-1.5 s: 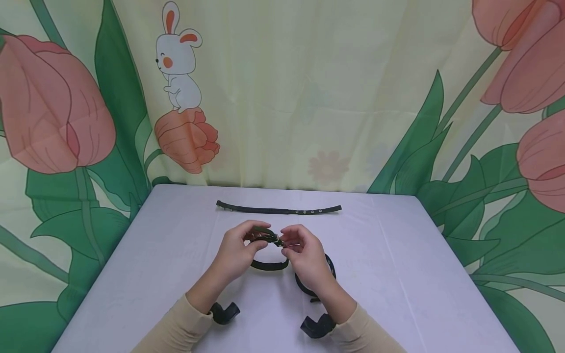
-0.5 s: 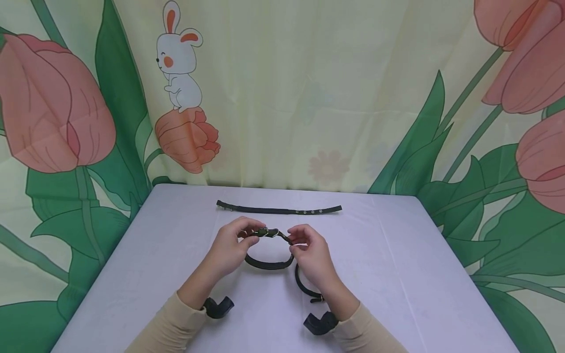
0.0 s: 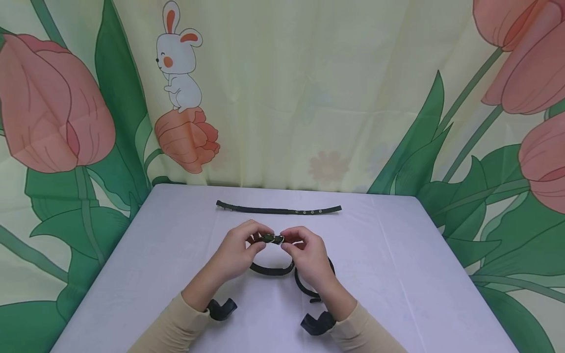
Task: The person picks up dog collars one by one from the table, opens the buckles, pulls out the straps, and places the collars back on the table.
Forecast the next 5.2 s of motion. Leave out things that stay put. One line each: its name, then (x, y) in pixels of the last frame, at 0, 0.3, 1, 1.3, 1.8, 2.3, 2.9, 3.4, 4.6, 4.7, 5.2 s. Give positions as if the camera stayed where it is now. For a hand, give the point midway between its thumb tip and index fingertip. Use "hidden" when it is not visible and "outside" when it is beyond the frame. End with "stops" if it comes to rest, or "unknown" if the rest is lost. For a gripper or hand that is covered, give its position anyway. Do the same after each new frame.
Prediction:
dark green dog collar: (270, 272) (270, 274) (271, 277) (273, 278) (271, 277) (270, 266) (275, 245) (279, 239) (279, 222) stops
left hand: (272, 241) (278, 246) (270, 241) (263, 230) (255, 226) (240, 218) (229, 212) (223, 209) (219, 205) (219, 204) (214, 206)
right hand: (283, 241) (281, 243) (286, 240) (291, 237) (303, 231) (319, 226) (338, 219) (347, 216) stops

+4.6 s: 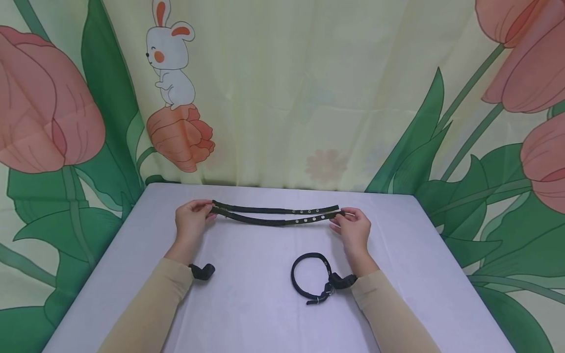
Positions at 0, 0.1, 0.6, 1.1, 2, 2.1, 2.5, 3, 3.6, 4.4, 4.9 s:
left hand: (213, 205) (213, 204) (209, 206) (211, 209) (202, 213) (201, 213) (195, 212) (192, 213) (201, 213) (239, 224) (261, 234)
right hand: (343, 212) (343, 213) (342, 216) (344, 217) (350, 218) (351, 218) (353, 221) (357, 223) (356, 226) (346, 236) (341, 245)

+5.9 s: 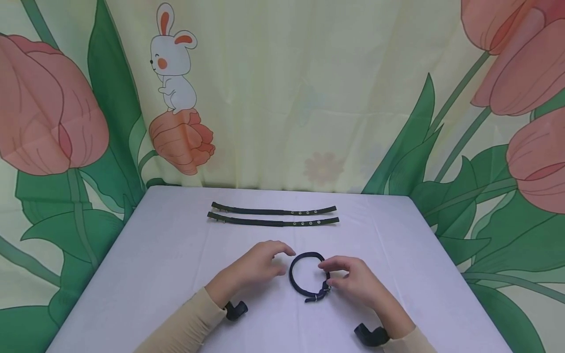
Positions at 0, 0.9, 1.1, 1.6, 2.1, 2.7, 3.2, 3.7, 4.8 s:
black dog collar: (295, 260) (299, 257) (300, 256) (302, 256) (303, 253) (303, 256) (302, 262) (301, 265) (298, 271)
left hand: (293, 264) (304, 284) (303, 286) (302, 289) (301, 283) (298, 272) (298, 266) (297, 257) (301, 252)
right hand: (326, 275) (323, 294) (323, 296) (322, 292) (321, 280) (319, 272) (318, 265) (317, 260) (308, 254)

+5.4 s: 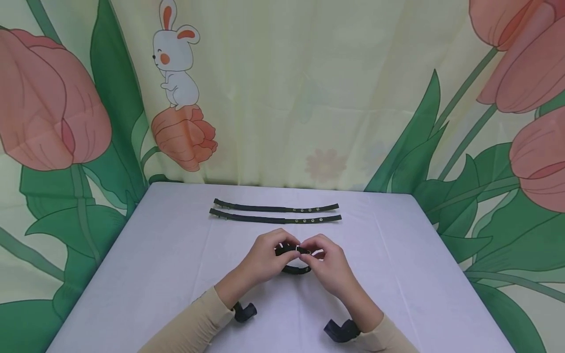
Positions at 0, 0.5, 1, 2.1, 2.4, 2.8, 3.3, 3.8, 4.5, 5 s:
right hand: (302, 253) (307, 250) (306, 251) (308, 242) (307, 243) (309, 238) (310, 236) (312, 234) (309, 235) (307, 235)

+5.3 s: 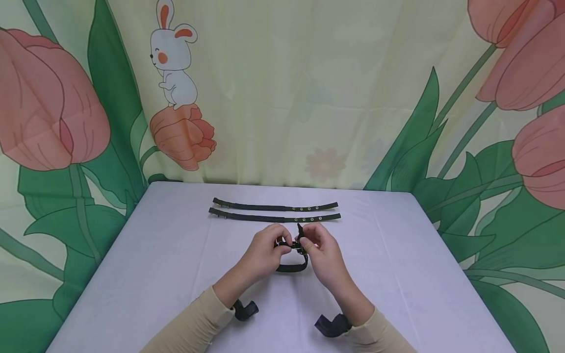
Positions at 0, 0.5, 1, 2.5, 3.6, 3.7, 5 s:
left hand: (293, 249) (292, 244) (289, 239) (283, 231) (286, 236) (284, 236) (263, 222)
right hand: (303, 235) (300, 238) (303, 242) (303, 240) (297, 239) (298, 239) (319, 227)

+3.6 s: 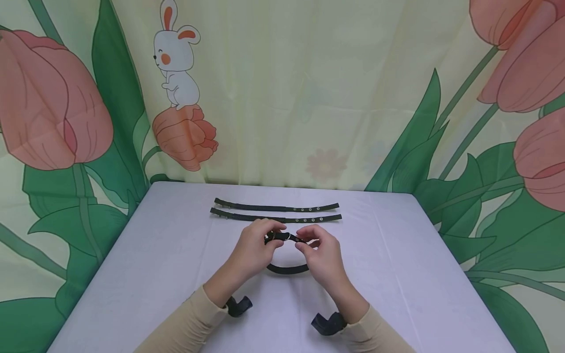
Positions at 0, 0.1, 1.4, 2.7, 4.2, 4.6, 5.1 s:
black dog collar: (286, 271) (286, 273) (284, 265) (282, 249) (277, 233) stops
left hand: (287, 236) (286, 236) (265, 222) (230, 216) (214, 219) stops
right hand: (298, 239) (299, 239) (320, 227) (344, 225) (343, 226) stops

